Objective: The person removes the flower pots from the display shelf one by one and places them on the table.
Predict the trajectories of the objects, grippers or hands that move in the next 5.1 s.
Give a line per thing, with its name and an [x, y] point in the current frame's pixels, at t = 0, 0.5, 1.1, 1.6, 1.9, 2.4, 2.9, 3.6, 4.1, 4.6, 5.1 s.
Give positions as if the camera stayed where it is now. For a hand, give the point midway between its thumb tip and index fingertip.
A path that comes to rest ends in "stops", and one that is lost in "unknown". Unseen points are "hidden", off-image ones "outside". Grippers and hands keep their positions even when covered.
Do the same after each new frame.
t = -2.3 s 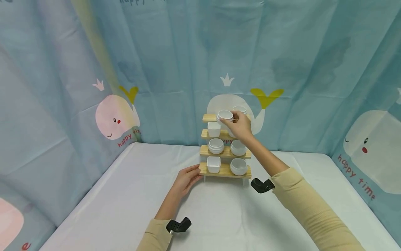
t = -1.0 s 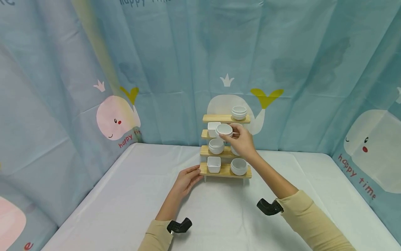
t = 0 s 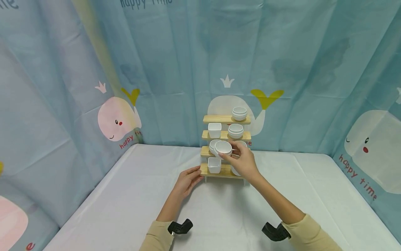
small round white flower pot: [223, 149] [222, 158] [220, 169] [218, 176] [218, 179] [217, 185] [215, 191] [213, 195] stops
right hand: [220, 149] [219, 158] [217, 170] [214, 176] [214, 180] [214, 187] [212, 192] [210, 196] [211, 197] [212, 196] [214, 193]

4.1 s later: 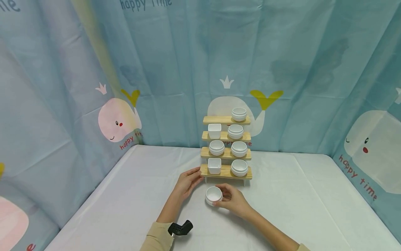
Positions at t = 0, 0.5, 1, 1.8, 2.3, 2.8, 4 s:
right hand: [211, 197] [212, 196] [214, 194] [217, 185] [224, 176] [235, 166] [245, 151]

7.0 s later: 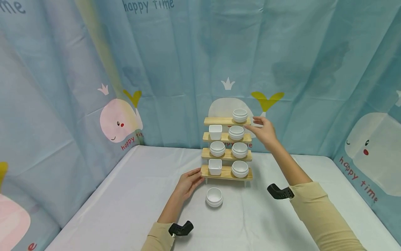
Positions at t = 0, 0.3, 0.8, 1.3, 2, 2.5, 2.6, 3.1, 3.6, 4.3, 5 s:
right hand: [246, 122] [246, 119] [245, 117] [243, 114] [239, 112] [238, 111] [238, 112] [238, 111] [238, 111] [241, 112] [243, 113]

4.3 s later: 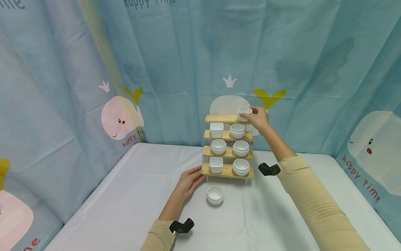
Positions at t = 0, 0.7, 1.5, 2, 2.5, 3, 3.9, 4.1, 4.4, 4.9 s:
small round white flower pot: [245, 114] [247, 115] [246, 116] [248, 119] [249, 122] [251, 125] [252, 132] [253, 133] [253, 136] [254, 143]
right hand: [243, 110] [245, 111] [245, 113] [246, 116] [246, 119] [248, 122] [249, 129] [250, 130] [251, 134] [251, 141]

